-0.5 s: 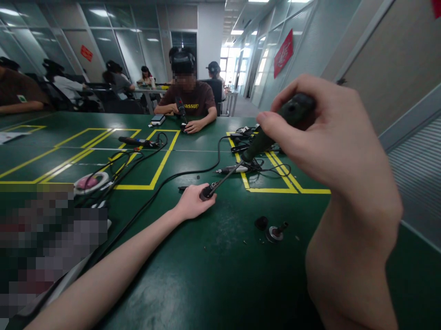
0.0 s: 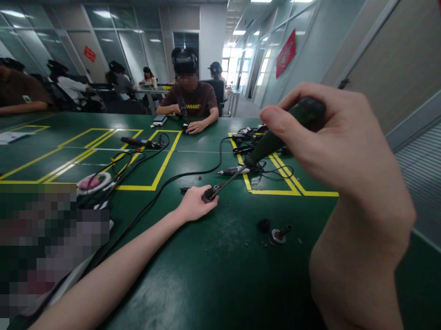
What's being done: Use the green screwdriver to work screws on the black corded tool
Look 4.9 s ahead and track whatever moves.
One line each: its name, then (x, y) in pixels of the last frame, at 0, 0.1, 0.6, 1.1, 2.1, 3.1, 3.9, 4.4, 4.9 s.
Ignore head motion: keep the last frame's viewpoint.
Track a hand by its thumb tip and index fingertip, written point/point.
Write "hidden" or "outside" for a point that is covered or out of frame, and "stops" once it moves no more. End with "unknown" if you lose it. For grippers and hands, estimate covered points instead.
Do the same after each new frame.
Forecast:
right hand: (253, 113)/(277, 133) (257, 120)/(273, 129) (258, 127)/(273, 129) (267, 125)/(278, 122) (266, 127)/(274, 129) (262, 112)/(278, 132) (259, 108)/(278, 133) (263, 116)/(275, 129) (263, 128)/(268, 126)

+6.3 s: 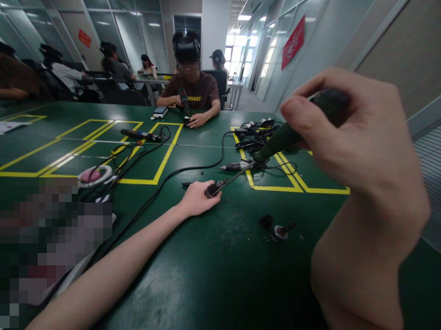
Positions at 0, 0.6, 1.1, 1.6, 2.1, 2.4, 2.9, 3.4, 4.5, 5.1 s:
right hand: (276, 101)/(293, 123) (277, 109)/(288, 124) (287, 106)/(287, 118) (287, 115)/(286, 119) (285, 107)/(288, 122) (281, 119)/(288, 119) (285, 98)/(293, 129) (275, 103)/(291, 126) (284, 113)/(287, 118) (277, 100)/(285, 122)

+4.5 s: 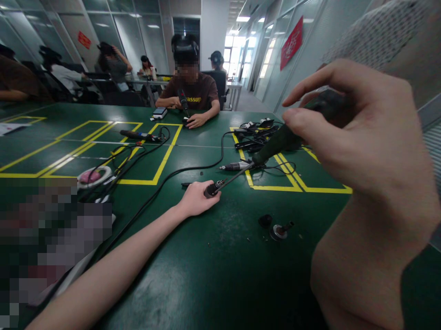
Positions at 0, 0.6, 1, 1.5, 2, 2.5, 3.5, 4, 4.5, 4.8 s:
right hand: (280, 112)/(283, 117) (273, 100)/(282, 121) (274, 105)/(279, 117) (273, 99)/(282, 122) (277, 109)/(287, 121) (281, 116)/(284, 118) (272, 97)/(290, 129) (281, 97)/(285, 123) (277, 111)/(282, 121) (272, 94)/(288, 125)

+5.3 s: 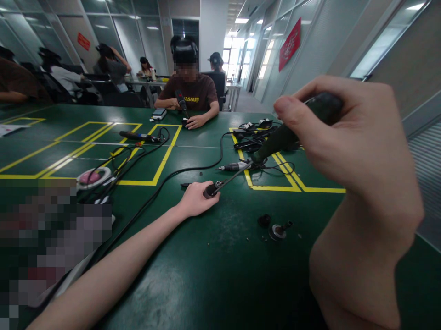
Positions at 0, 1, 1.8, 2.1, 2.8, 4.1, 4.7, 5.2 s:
right hand: (269, 103)/(283, 126) (272, 113)/(281, 122) (268, 106)/(282, 126) (274, 109)/(282, 123) (276, 115)/(281, 121) (279, 120)/(285, 123) (278, 117)/(285, 125) (267, 108)/(288, 132)

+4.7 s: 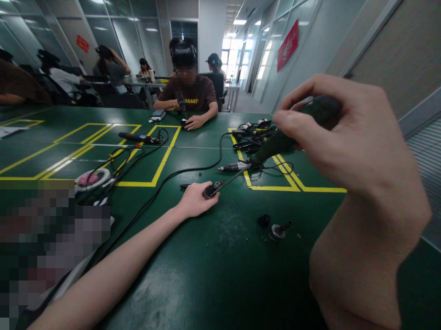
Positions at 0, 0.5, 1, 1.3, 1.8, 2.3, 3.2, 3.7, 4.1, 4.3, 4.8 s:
right hand: (276, 117)/(282, 126) (264, 109)/(285, 132) (270, 109)/(284, 129) (269, 108)/(281, 126) (268, 108)/(286, 129) (267, 109)/(283, 131) (273, 113)/(281, 126) (275, 120)/(281, 124) (274, 117)/(281, 126) (267, 106)/(283, 131) (270, 115)/(282, 128)

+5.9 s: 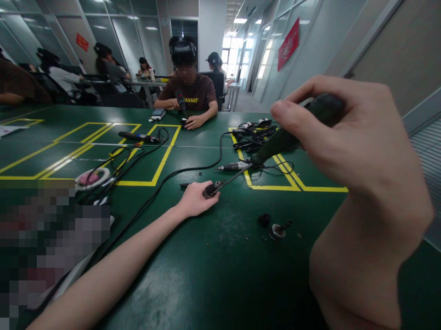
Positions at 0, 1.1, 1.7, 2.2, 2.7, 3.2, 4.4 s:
right hand: (272, 108)/(280, 128) (278, 118)/(280, 124) (283, 115)/(285, 124) (267, 111)/(288, 132) (257, 104)/(293, 133) (271, 112)/(285, 130) (273, 114)/(281, 124)

